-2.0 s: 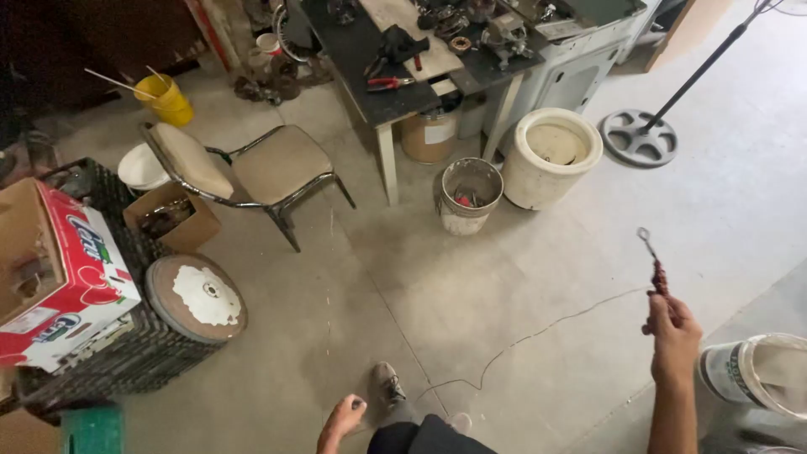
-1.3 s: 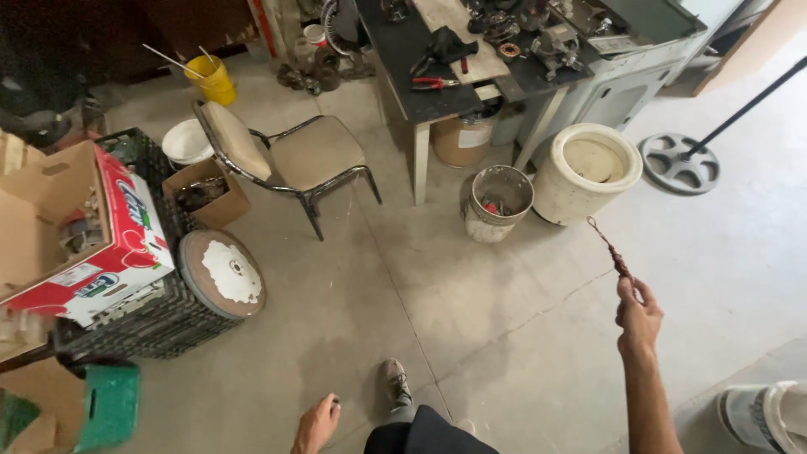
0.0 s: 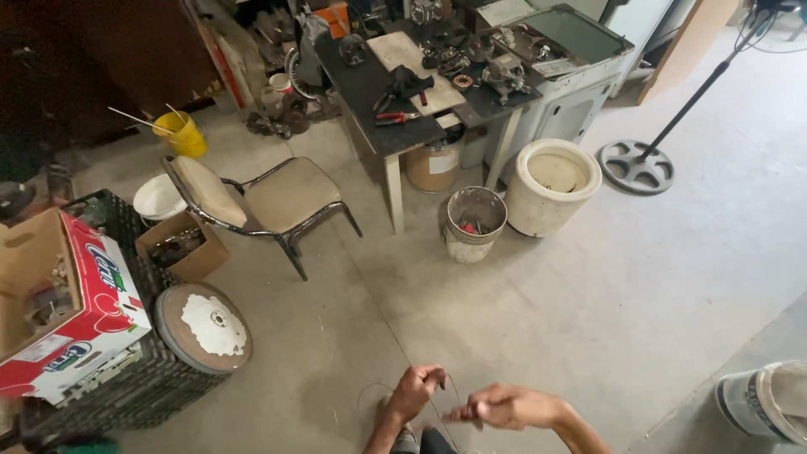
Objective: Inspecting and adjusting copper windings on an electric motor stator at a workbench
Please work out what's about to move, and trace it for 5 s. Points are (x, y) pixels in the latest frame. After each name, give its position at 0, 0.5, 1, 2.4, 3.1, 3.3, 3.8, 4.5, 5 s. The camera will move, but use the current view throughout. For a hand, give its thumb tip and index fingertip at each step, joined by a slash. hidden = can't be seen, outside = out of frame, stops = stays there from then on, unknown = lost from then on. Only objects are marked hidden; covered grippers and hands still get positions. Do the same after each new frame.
twisted copper wire bundle: (464, 412) (474, 406) (480, 342) (478, 368) (482, 330) (471, 425) (474, 405) (463, 379) (468, 389)
left hand: (445, 371)/(438, 388) (425, 356)/(418, 376) (446, 383)/(441, 400) (443, 367)/(442, 384) (439, 376)/(438, 397) (446, 381)/(439, 398) (436, 362)/(434, 376) (423, 357)/(423, 371) (420, 368)/(426, 376)
right hand: (480, 392)/(487, 393) (488, 394)/(496, 407) (492, 353)/(495, 361) (489, 362)/(472, 356) (491, 341)/(500, 359) (479, 400)/(488, 419) (482, 381)/(484, 401) (481, 379)/(486, 372) (481, 387)/(489, 388)

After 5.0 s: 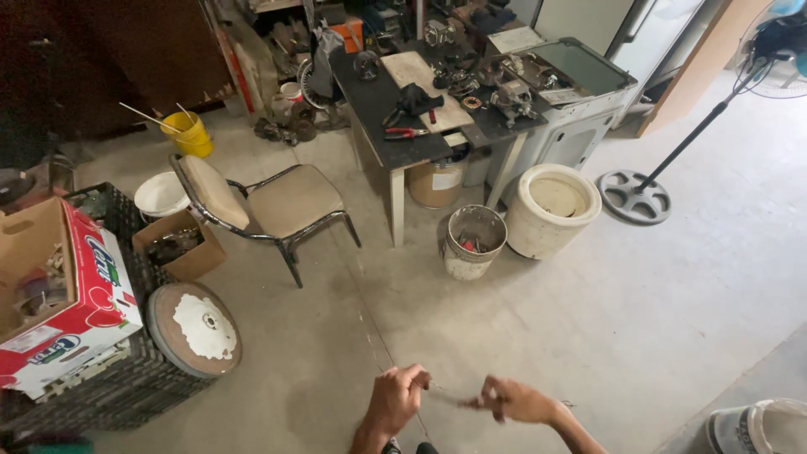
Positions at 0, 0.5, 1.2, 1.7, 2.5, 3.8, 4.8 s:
twisted copper wire bundle: (469, 402) (471, 377) (434, 414) (400, 418) (396, 283) (403, 161) (392, 133)
left hand: (421, 379)/(427, 387) (432, 391)/(435, 401) (418, 380)/(417, 380) (398, 363)/(390, 364) (374, 320)/(377, 330) (389, 198)/(395, 202) (370, 155)/(371, 164)
right hand: (482, 401)/(490, 402) (470, 380)/(480, 383) (446, 400)/(454, 405) (418, 391)/(431, 396) (402, 290)/(401, 308) (411, 163)/(421, 179) (400, 133)/(407, 149)

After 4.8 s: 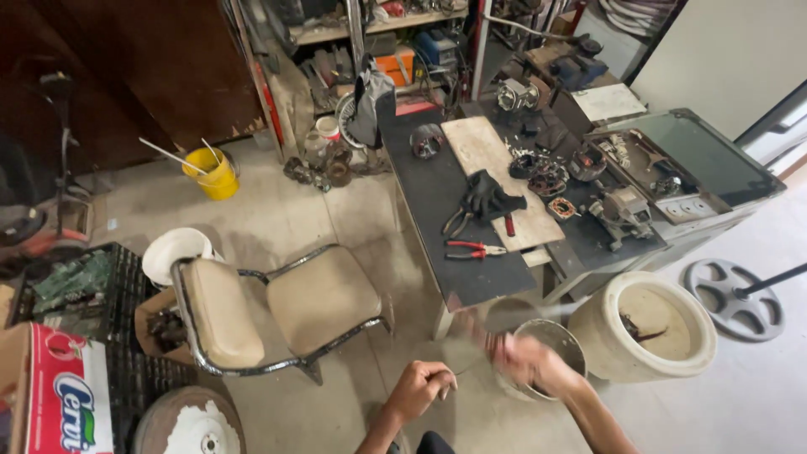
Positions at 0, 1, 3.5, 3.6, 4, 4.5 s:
twisted copper wire bundle: (487, 340) (439, 415) (461, 218) (464, 188) (453, 207) (453, 205)
left hand: (449, 373)/(451, 390) (429, 346)/(432, 356) (442, 203)/(437, 214) (441, 210)/(437, 220) (446, 218)/(441, 226) (438, 208)/(438, 216)
right hand: (500, 349)/(509, 376) (452, 395)/(462, 413) (463, 236)/(471, 245) (469, 204)/(471, 216) (458, 219)/(463, 226) (465, 221)/(463, 225)

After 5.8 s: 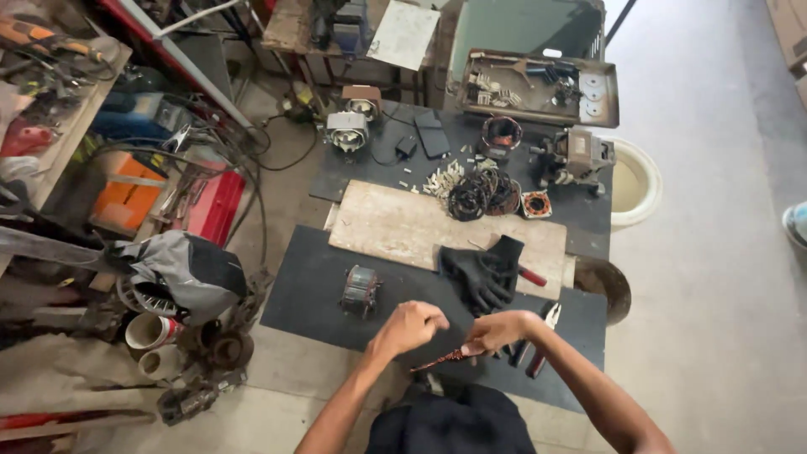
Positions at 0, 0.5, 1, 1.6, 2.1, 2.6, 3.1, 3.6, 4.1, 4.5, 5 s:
twisted copper wire bundle: (449, 357) (487, 220) (464, 187) (168, 202) (343, 280) (348, 277) (399, 295) (413, 284) (307, 241) stops
left hand: (447, 318)/(443, 324) (445, 298)/(448, 287) (436, 287)/(438, 277) (419, 304)/(423, 313) (429, 327)/(428, 328) (411, 311)/(405, 320) (435, 333)/(431, 355) (332, 294)/(344, 295) (325, 303)/(332, 304) (336, 308)/(344, 297) (338, 309)/(345, 300)
right hand: (466, 351)/(472, 356) (454, 292)/(451, 289) (456, 289)/(456, 263) (430, 316)/(425, 296) (448, 339)/(456, 340) (436, 345)/(437, 330) (430, 348)/(426, 314) (442, 308)/(446, 313) (401, 310)/(401, 295) (411, 319)/(405, 313) (389, 307)/(385, 302)

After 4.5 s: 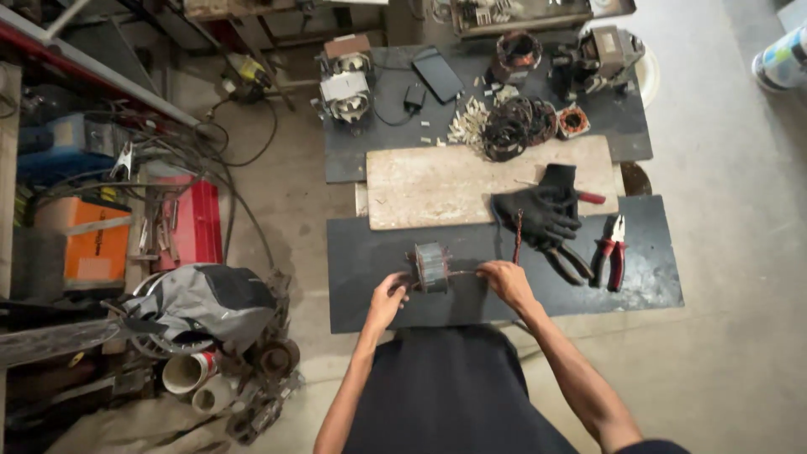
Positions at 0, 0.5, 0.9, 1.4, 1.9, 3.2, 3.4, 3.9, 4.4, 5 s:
left hand: (403, 291)/(406, 277) (407, 291)/(409, 280) (412, 287)/(417, 274) (407, 291)/(405, 277) (406, 292)/(404, 280) (405, 292)/(405, 289) (411, 274)/(413, 271) (401, 279)/(401, 271) (411, 297)/(408, 289) (417, 277)/(417, 273)
right hand: (484, 276)/(475, 272) (456, 272)/(449, 268) (467, 267)/(465, 266) (493, 261)/(497, 247) (453, 289)/(453, 283) (453, 273)/(458, 266) (452, 283)/(455, 275) (464, 281)/(464, 276) (450, 276)/(451, 274) (451, 285)/(451, 278)

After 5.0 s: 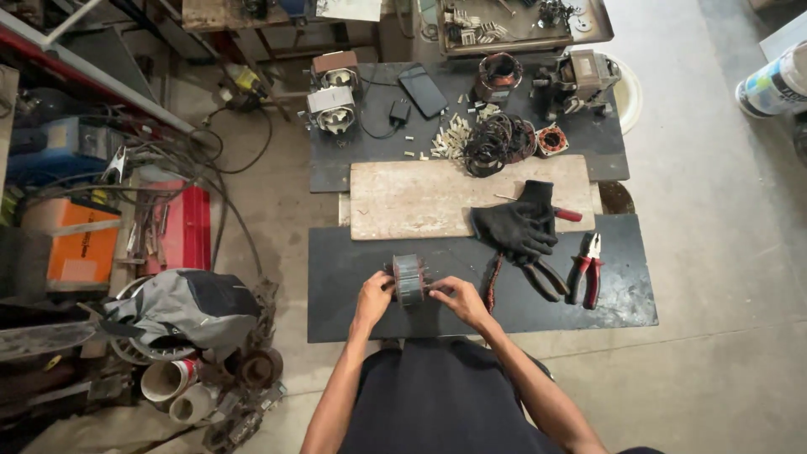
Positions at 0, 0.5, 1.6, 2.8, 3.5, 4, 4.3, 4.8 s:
left hand: (397, 285)/(397, 281) (396, 278)/(398, 272) (379, 310)/(378, 308) (384, 289)/(389, 286) (393, 281)/(397, 283) (396, 309)/(391, 289) (392, 304)/(392, 291) (378, 304)/(385, 298)

